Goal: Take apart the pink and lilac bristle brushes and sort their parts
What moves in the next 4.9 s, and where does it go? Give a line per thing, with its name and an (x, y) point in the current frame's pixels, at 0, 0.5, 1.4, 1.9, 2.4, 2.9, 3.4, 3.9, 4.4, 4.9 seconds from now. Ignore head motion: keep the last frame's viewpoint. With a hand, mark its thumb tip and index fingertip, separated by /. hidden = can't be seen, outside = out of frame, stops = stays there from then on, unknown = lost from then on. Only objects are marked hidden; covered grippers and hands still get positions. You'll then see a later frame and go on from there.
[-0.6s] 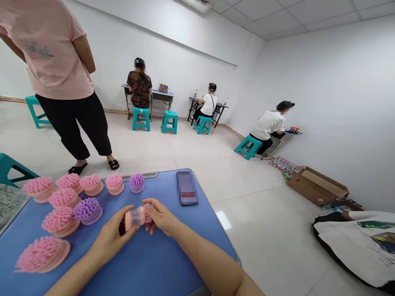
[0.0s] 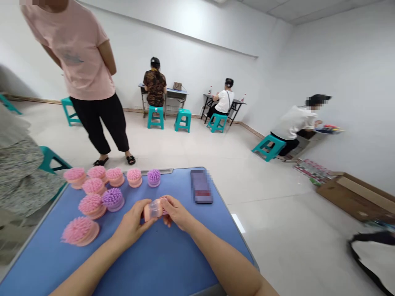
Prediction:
pink bristle brush head: (162, 207) (153, 211) (150, 212) (153, 212) (155, 217) (156, 215) (177, 187) (178, 176) (173, 178) (173, 178)
clear plastic brush body: (154, 210) (149, 211) (147, 211) (149, 211) (151, 216) (144, 209) (146, 205) (147, 206) (150, 206) (155, 209)
pink brush cap: (147, 212) (143, 213) (140, 213) (143, 213) (144, 215) (137, 210) (140, 210) (141, 211) (143, 211) (149, 210)
left hand: (153, 216)/(151, 203) (152, 216)/(149, 207) (149, 214)/(148, 207) (152, 216)/(150, 206) (152, 214)/(151, 213) (142, 203)/(142, 214) (149, 210)/(145, 203) (150, 211)/(145, 204) (152, 215)/(147, 203) (154, 218)/(152, 200)
right hand: (161, 198)/(156, 204) (155, 209)/(154, 205) (156, 222)/(156, 199) (156, 222)/(156, 203) (158, 228)/(152, 204) (160, 218)/(155, 203) (178, 189)/(180, 186) (178, 177)/(181, 176) (155, 200)/(157, 193) (156, 201)/(154, 205)

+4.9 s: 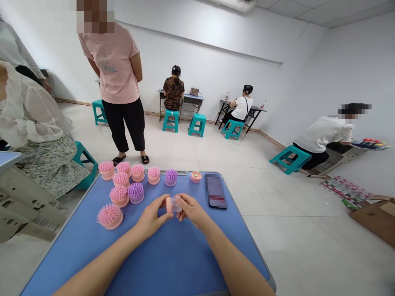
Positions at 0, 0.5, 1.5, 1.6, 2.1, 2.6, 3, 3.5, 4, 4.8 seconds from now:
clear plastic brush body: (175, 205) (174, 209) (187, 179) (186, 179) (183, 176) (185, 176) (190, 177) stops
pink brush cap: (169, 206) (166, 208) (163, 204) (164, 205) (163, 206) (163, 205) (163, 205) (166, 206) (171, 203) (180, 177)
left hand: (172, 213)/(170, 197) (171, 208)/(168, 211) (170, 203)/(168, 201) (171, 206)/(167, 200) (171, 209)/(167, 202) (170, 208)/(167, 201) (171, 209)/(167, 201) (168, 204)/(173, 201) (169, 208)/(173, 197) (171, 209)/(172, 201)
right hand: (176, 197)/(173, 201) (170, 219)/(166, 200) (184, 183)/(188, 172) (184, 182)/(187, 171) (182, 180)/(184, 171) (185, 178)/(186, 169) (191, 179)/(192, 170) (171, 207)/(166, 203) (175, 202)/(173, 202) (180, 176)/(179, 175)

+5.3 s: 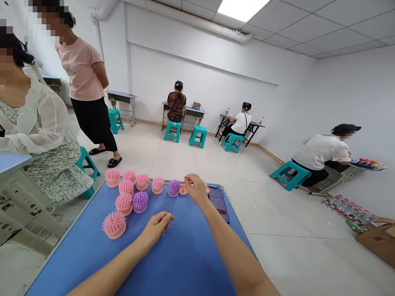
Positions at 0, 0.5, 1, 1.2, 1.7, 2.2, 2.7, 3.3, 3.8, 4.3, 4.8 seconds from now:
lilac bristle brush head: (174, 187) (171, 186) (173, 215) (175, 217) (186, 212) (184, 221) (185, 217) (182, 219) (177, 224) (180, 217) (180, 222)
clear plastic brush body: hidden hidden hidden hidden (179, 218) (176, 220) (176, 217) (174, 218) (170, 222) (172, 217) (173, 220)
lilac brush cap: (173, 194) hidden hidden hidden (174, 223) (169, 222) (169, 218) (166, 218) (164, 222) (164, 216) (166, 220)
left hand: (173, 213)/(173, 221) (168, 211)/(166, 218) (170, 216)/(170, 214) (173, 220)/(173, 213) (178, 230)/(179, 211) (173, 226)/(177, 212) (175, 223)/(174, 208) (173, 217)/(173, 213) (169, 207)/(167, 223) (172, 208)/(170, 214) (173, 228)/(172, 212)
right hand: (186, 180)/(183, 178) (167, 191)/(172, 179) (167, 224)/(167, 202) (171, 226)/(171, 207) (181, 209)/(180, 208) (187, 211)/(176, 216) (189, 204)/(180, 205) (178, 224)/(175, 213) (175, 231)/(170, 221) (173, 229)/(175, 204) (178, 219)/(176, 214)

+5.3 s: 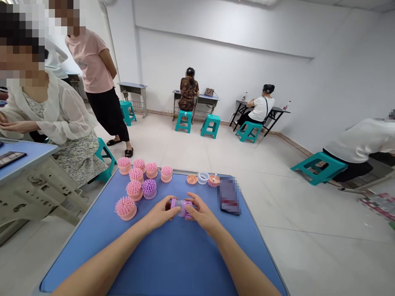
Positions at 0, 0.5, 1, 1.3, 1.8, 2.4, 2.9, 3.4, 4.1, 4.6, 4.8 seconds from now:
lilac bristle brush head: (188, 210) (188, 207) (188, 207) (189, 205) (190, 209) (190, 212) (189, 211) (190, 210) (215, 189) stops
right hand: (186, 205)/(185, 194) (185, 215)/(185, 201) (187, 205)/(184, 200) (186, 217)/(185, 198) (185, 221)/(182, 200) (184, 220)/(180, 198) (188, 217)/(181, 198) (189, 216)/(182, 198) (212, 193)/(215, 181) (211, 193)/(215, 184) (211, 192)/(218, 180)

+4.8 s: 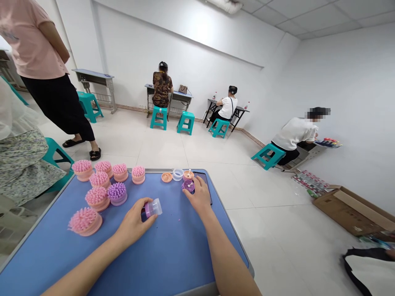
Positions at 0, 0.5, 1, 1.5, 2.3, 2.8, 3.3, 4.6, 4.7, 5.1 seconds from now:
clear plastic brush body: (156, 207) (159, 208) (162, 207) (162, 208) (156, 215) (162, 210) (165, 207) (177, 185) stops
left hand: (155, 213)/(153, 203) (155, 216)/(156, 202) (156, 217)/(158, 199) (158, 218)/(158, 201) (151, 201)/(153, 221) (149, 197)/(152, 213) (148, 198)/(153, 203) (153, 202)/(155, 200) (154, 204)/(155, 199) (156, 211)/(155, 200)
right hand: (185, 189)/(191, 177) (161, 205)/(157, 200) (163, 201)/(158, 205) (163, 204)/(158, 202) (164, 220)/(148, 216) (162, 219)/(154, 201) (164, 214)/(162, 200) (170, 197)/(164, 195) (169, 200)/(164, 197) (171, 199)/(167, 194)

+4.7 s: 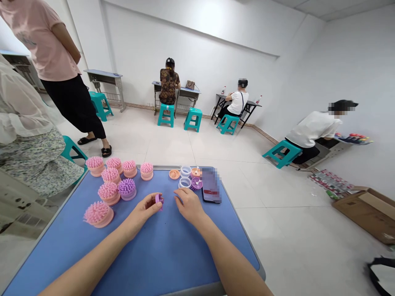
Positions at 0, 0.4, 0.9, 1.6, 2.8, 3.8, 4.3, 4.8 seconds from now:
lilac brush cap: (159, 201) (160, 203) (159, 200) (166, 194) (171, 184) stops
lilac bristle brush: (127, 189) (127, 189) (127, 189) (127, 189) (126, 190) (145, 197) (165, 207) (166, 205)
left hand: (162, 201)/(163, 195) (164, 207)/(163, 196) (163, 207)/(160, 192) (160, 206)/(158, 191) (132, 191)/(131, 179) (143, 205)/(155, 194) (162, 215)/(168, 198) (160, 212)/(164, 199)
right hand: (177, 197)/(171, 193) (178, 196)/(174, 191) (167, 205)/(162, 205) (171, 199)/(166, 199) (171, 200)/(165, 197) (163, 209)/(158, 201) (160, 213)/(159, 200) (168, 202)/(166, 197)

